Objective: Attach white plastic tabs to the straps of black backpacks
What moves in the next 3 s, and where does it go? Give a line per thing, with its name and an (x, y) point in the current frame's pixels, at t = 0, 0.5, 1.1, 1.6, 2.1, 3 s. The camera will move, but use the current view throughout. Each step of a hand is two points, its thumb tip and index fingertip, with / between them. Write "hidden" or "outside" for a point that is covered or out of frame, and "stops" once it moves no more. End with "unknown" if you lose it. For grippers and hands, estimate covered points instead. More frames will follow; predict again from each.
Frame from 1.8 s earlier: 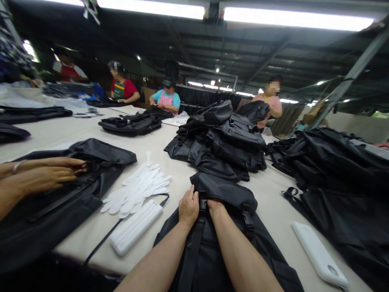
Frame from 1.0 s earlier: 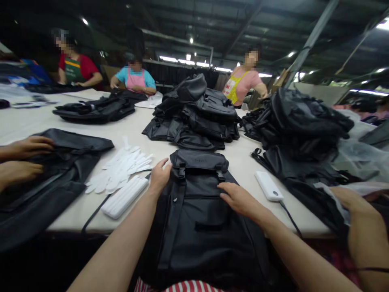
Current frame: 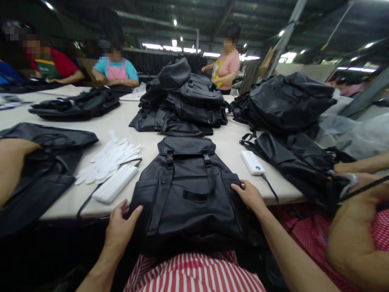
black backpack: (190, 195) (188, 196) (194, 182) (197, 183) (198, 187) (193, 181)
left hand: (140, 206)/(126, 201) (142, 199)/(147, 196) (171, 201)/(175, 187) (178, 227)/(186, 206) (178, 220)/(185, 213) (145, 195)/(139, 194)
right hand: (234, 184)/(238, 182) (236, 180)/(237, 174) (213, 214)/(210, 215) (223, 229)/(218, 230) (220, 229)/(218, 228) (195, 159)/(194, 154)

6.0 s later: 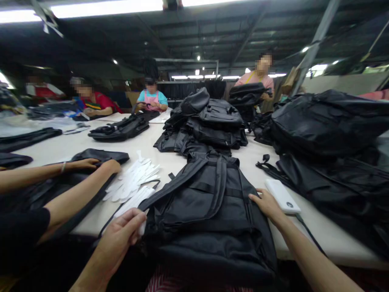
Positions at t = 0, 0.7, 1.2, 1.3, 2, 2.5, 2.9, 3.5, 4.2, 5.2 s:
black backpack: (207, 213) (203, 206) (192, 213) (191, 215) (200, 222) (193, 213) (195, 214) (193, 210) (189, 211) (198, 216)
left hand: (145, 215)/(142, 226) (131, 221)/(137, 211) (125, 191)/(133, 180) (133, 191)/(143, 179) (180, 199)/(188, 204) (164, 173)/(170, 174) (177, 177)/(178, 177) (169, 159)/(175, 157) (162, 173)/(163, 171) (167, 200)/(171, 199)
right hand: (250, 194)/(254, 191) (199, 259)/(188, 233) unknown

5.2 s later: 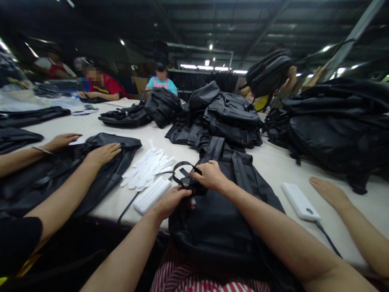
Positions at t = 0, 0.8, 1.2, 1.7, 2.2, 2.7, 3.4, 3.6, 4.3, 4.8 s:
black backpack: (224, 213) (221, 214) (219, 214) (221, 214) (220, 214) (222, 214) (215, 215) (215, 216) (221, 212) (249, 219)
left hand: (192, 193)/(195, 193) (187, 203)/(193, 192) (187, 210)/(197, 196) (188, 208)/(196, 196) (187, 208)/(194, 197) (186, 210)/(195, 194) (186, 210)/(191, 192) (187, 212)/(192, 194) (191, 203)/(191, 192) (276, 258)/(278, 240)
right hand: (193, 168)/(198, 173) (206, 165)/(209, 170) (218, 174)/(219, 177) (196, 207)/(197, 206) (188, 212)/(188, 209) (204, 204)/(203, 200) (203, 180)/(206, 183) (210, 157)/(212, 160) (285, 238)/(276, 221) (309, 231)/(294, 209)

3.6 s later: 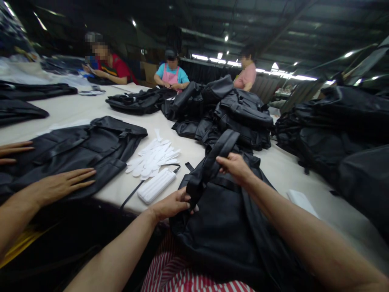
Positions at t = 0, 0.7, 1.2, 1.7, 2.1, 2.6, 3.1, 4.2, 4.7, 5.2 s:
black backpack: (222, 215) (226, 211) (264, 224) (255, 224) (265, 225) (268, 224) (260, 225) (261, 224) (274, 229) (284, 229)
left hand: (193, 207)/(199, 189) (197, 199)/(197, 188) (289, 268)/(291, 249) (274, 198)/(261, 192) (281, 196)/(269, 195) (278, 195)/(264, 184) (272, 197)/(258, 182) (272, 190)/(271, 190) (286, 188)/(300, 190) (293, 193)/(310, 201)
right hand: (222, 154)/(223, 158) (296, 247)/(285, 228) (331, 247)/(311, 221) (299, 192)/(280, 191) (311, 187)/(300, 193) (294, 175)/(285, 178) (266, 182)/(264, 186) (262, 177)/(253, 176) (305, 180)/(283, 182) (310, 187)/(294, 188)

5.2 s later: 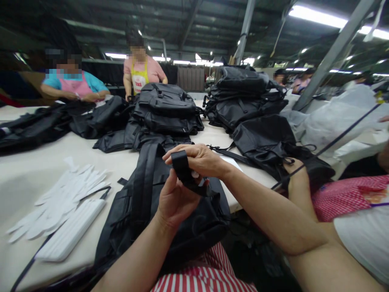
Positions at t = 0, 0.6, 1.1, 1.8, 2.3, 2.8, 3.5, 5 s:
black backpack: (165, 204) (167, 201) (172, 202) (174, 198) (173, 197) (169, 200) (167, 199) (164, 203)
left hand: (176, 167)/(191, 167) (183, 173)/(197, 169) (201, 180)/(205, 176) (206, 182)/(210, 178) (212, 189)/(211, 183) (212, 191)/(213, 189) (214, 193)/(214, 190) unknown
right hand: (174, 159)/(167, 165) (186, 169)/(181, 174) (193, 151)/(187, 157) (198, 162)/(192, 168) (205, 157)/(200, 163) (216, 167)/(214, 172) (213, 202)/(214, 203) (195, 215)/(193, 199)

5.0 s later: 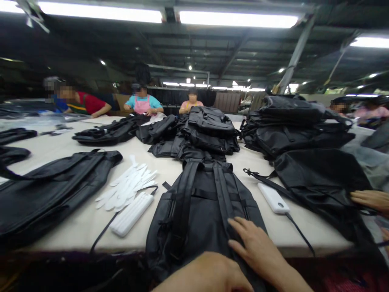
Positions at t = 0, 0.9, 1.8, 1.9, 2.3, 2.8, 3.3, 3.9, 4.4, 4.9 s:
black backpack: (205, 215) (202, 220) (199, 229) (201, 228) (207, 217) (210, 217) (208, 216) (206, 218) (211, 218) (213, 221)
right hand: (237, 238)/(233, 220) (195, 193)/(186, 185) (193, 197)/(194, 183) (173, 227)/(172, 195) (171, 209)/(164, 209) (191, 206)/(184, 200) (191, 215)/(188, 211) (196, 226)/(196, 219) (193, 228)/(193, 219) (199, 215)/(198, 213)

